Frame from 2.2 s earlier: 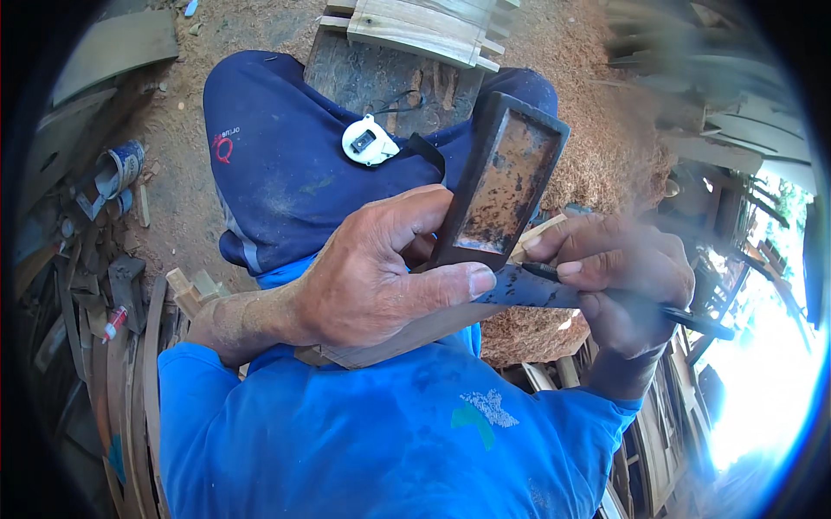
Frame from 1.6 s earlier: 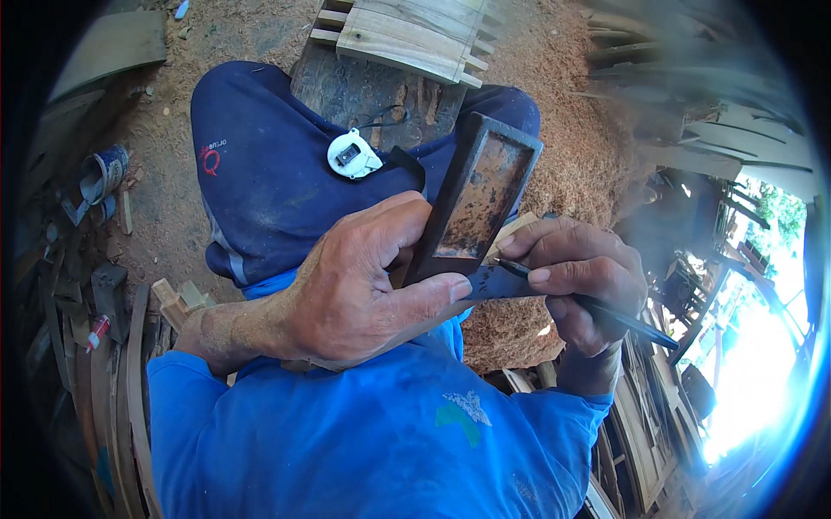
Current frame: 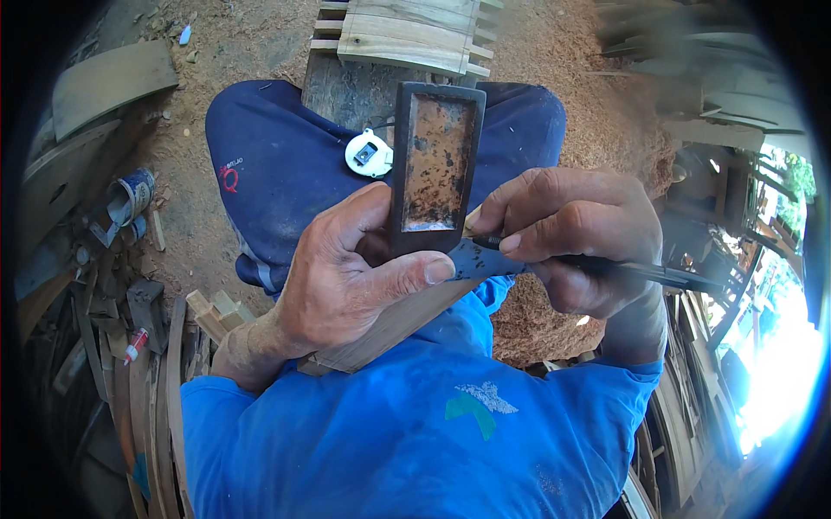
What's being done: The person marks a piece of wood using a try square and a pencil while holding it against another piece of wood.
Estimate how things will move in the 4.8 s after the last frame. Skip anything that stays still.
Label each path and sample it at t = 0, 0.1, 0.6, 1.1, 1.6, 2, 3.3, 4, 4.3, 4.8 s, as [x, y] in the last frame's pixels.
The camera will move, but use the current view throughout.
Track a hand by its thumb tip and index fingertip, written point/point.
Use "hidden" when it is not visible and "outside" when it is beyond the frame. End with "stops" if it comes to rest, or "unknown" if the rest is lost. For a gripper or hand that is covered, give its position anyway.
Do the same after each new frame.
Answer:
metal try square: [431, 234] [430, 232] [427, 231] [427, 231] [436, 234] [444, 237] [552, 145] [549, 144] [538, 139] [535, 135]
black pen: [597, 265] [595, 265] [591, 269] [598, 279] [595, 291] [591, 263] [553, 216] [551, 220] [544, 215] [544, 214]
tenoned wooden rail: [396, 318] [398, 319] [399, 318] [398, 318] [429, 302] [472, 283] [405, 79] [498, 74] stops
tenoned wooden rail with knot: [403, 45] [403, 45] [403, 45] [403, 45] [403, 45] [403, 45] [403, 45] [403, 45] [403, 45] [402, 62]
left hand: [447, 267]/[432, 226] [447, 265]/[433, 226] [444, 261]/[430, 224] [443, 261]/[433, 220] [443, 256]/[439, 209] [448, 284]/[439, 198] [334, 102]/[349, 110] [398, 107]/[380, 96] [344, 53]/[301, 46] [335, 74]/[310, 55]
right hand: [531, 259]/[521, 246] [529, 263]/[521, 247] [525, 278]/[515, 251] [531, 271]/[520, 249] [525, 284]/[525, 243] [535, 279]/[565, 213] [530, 182]/[542, 181] [527, 183]/[542, 180] [519, 179]/[539, 177] [518, 176]/[538, 175]

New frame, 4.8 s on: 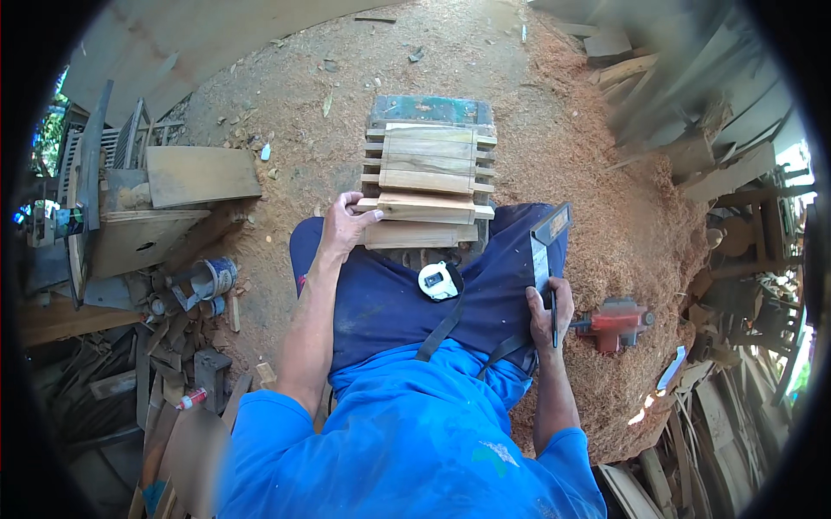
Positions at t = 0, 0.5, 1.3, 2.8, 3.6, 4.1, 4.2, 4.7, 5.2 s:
metal try square: [540, 250] [541, 251] [549, 256] [491, 311] [459, 308] [456, 313] [455, 314] [452, 313] [435, 316]
black pen: [554, 318] [554, 318] [556, 324] [574, 353] [541, 333] [533, 332] [534, 332] [531, 328] [518, 344]
tenoned wooden rail with knot: [425, 208] [440, 210] [407, 298] [424, 280] [450, 325] [438, 325] [437, 325] stops
left hand: [382, 215]/[364, 197] [387, 204]/[377, 188] [403, 225]/[432, 226] [416, 289]/[430, 236] [398, 347]/[462, 291] [399, 347]/[460, 286] [396, 346]/[459, 286] [396, 352]/[460, 286] [382, 364]/[453, 280]
right hand: [529, 289]/[547, 285] [529, 291]/[547, 286] [534, 292]/[551, 287] [540, 361]/[518, 347] [502, 318]/[504, 310] [498, 318]/[499, 306] [498, 317]/[500, 306] [504, 315]/[506, 294] [496, 351]/[489, 315]

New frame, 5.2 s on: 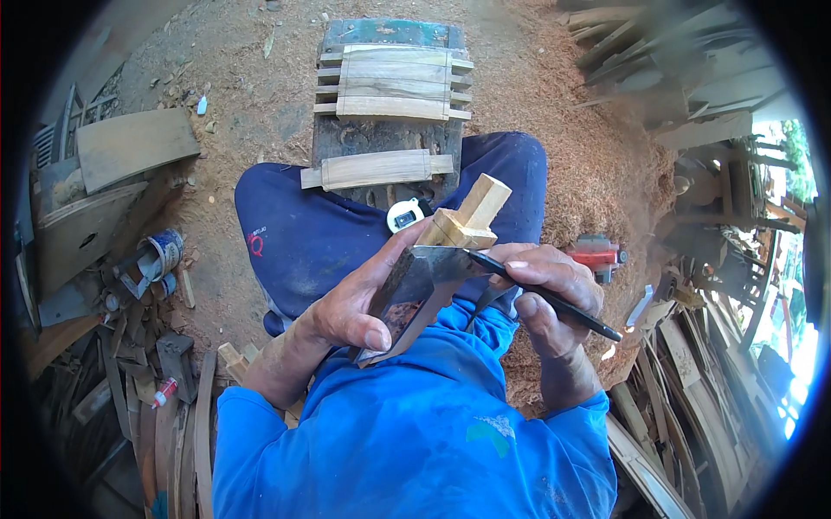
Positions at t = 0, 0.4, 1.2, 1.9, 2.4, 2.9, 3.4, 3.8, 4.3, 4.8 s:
metal try square: [432, 266] [431, 265] [407, 263] [405, 252] [417, 253] [436, 263] [452, 267] [443, 278] [428, 285] [427, 285]
black pen: [545, 296] [543, 283] [542, 286] [562, 281] [538, 274] [567, 266] [575, 271] [577, 278] [560, 319] [542, 320]
tenoned wooden rail with knot: [435, 279] [431, 282] [422, 281] [415, 274] [416, 274] [423, 293] [425, 314] [422, 317] [415, 324] [409, 334]
left hand: [384, 343]/[440, 219] [383, 343]/[440, 221] [367, 342]/[416, 217] [346, 325]/[421, 220] [281, 265]/[435, 221] [353, 275]/[450, 211] [427, 291]/[439, 223] [424, 305]/[437, 243] [414, 308]/[436, 272] [416, 312]/[441, 276]
right hand: [519, 306]/[506, 261] [517, 290]/[503, 256] [507, 282]/[500, 259] [525, 271]/[519, 248] [497, 275]/[504, 255] [532, 261]/[538, 238] [540, 259]/[544, 242] [540, 260]/[542, 252] [543, 352]/[547, 279] [493, 310]/[485, 283]

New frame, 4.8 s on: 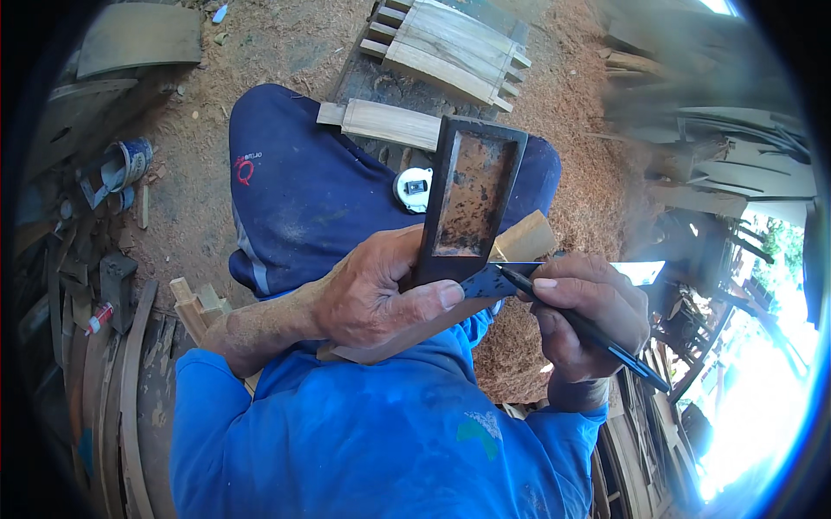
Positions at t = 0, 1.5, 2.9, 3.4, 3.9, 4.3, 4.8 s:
metal try square: [467, 266] [474, 283] [501, 310] [490, 313] [486, 309] stops
black pen: [584, 328] [566, 317] [563, 373] [568, 368] [563, 371] [564, 368] [568, 373]
tenoned wooden rail with knot: [435, 315] [443, 320] [473, 342] [465, 346] stops
left hand: [453, 293]/[481, 260] [460, 297]/[475, 288] [503, 331]/[500, 311] [487, 336]/[499, 308] [483, 330]/[490, 308] [493, 331]/[495, 310] [478, 330]/[490, 306]
right hand: [532, 308]/[541, 280] [515, 315]/[552, 272] [531, 347]/[548, 339] [529, 349]/[545, 335] [528, 347]/[544, 336] [536, 347]/[541, 331] [532, 346]/[547, 337]

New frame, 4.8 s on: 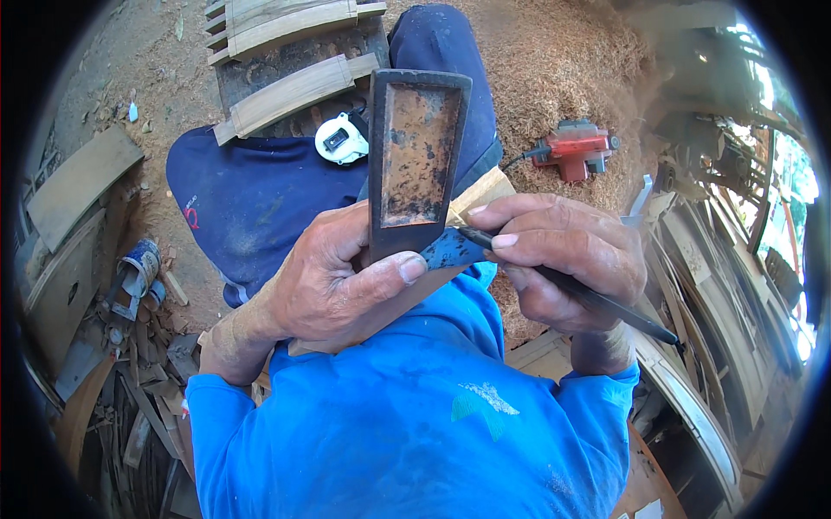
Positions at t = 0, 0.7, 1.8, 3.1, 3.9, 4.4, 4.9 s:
metal try square: [418, 234] [417, 231] [520, 112] [290, 130] [298, 142] [304, 146] [308, 142]
black pen: [569, 285] [559, 250] [563, 214] [637, 163] [461, 242] [466, 251] [470, 252]
tenoned wooden rail with knot: [403, 288] [398, 277] [406, 243] [305, 216] [311, 229] [315, 231] [320, 230]
left hand: [412, 267]/[431, 227] [402, 257]/[427, 228] [417, 272]/[367, 260] [328, 181]/[303, 107] [343, 198]/[309, 127] [353, 208]/[326, 142] [358, 209]/[330, 140]
right hand: [502, 261]/[507, 242] [500, 274]/[522, 211] [517, 173]/[535, 158] [549, 112]/[570, 75] [372, 215]/[357, 198] [381, 226]/[365, 209] [390, 223]/[370, 210]

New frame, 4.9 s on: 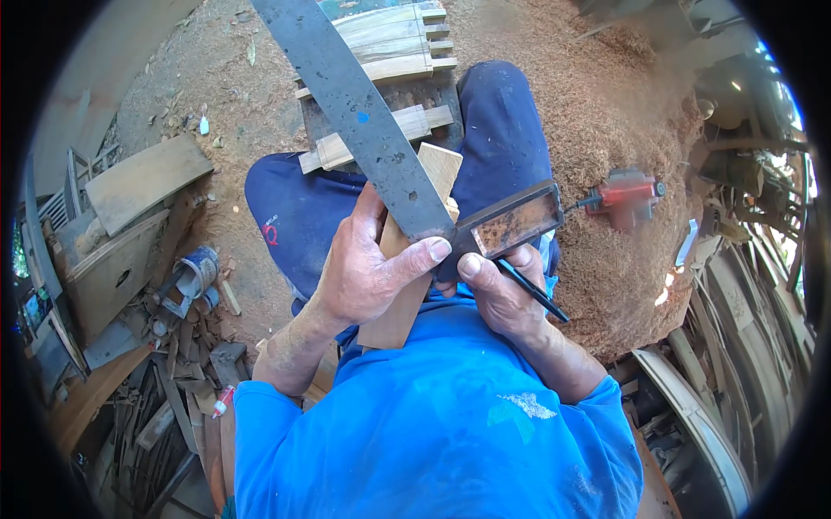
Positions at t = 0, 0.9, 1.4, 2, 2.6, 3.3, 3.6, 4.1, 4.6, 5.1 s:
metal try square: [403, 186] [408, 190] [408, 195] [411, 192] [414, 192] [406, 185] [411, 186] [415, 183] [422, 186] [429, 189]
black pen: [530, 288] [531, 294] [531, 298] [532, 298] [534, 303] [560, 283] [571, 279] [574, 268] [581, 261] [578, 273]
left hand: [444, 245]/[419, 185] [445, 256]/[423, 190] [447, 259]/[422, 192] [452, 256]/[426, 189] [450, 252]/[434, 204] [446, 246]/[431, 194] [450, 251]/[434, 193] [454, 251]/[435, 193] [458, 250]/[439, 194] [464, 253]/[446, 194]
right hand: [467, 260]/[449, 247] [465, 269]/[450, 254] [466, 272]/[452, 257] [470, 270]/[456, 250] [466, 276]/[454, 256] [511, 270]/[503, 239] [498, 261]/[498, 240] [498, 257]/[499, 235] [509, 245]/[500, 228] [511, 247]/[509, 216]

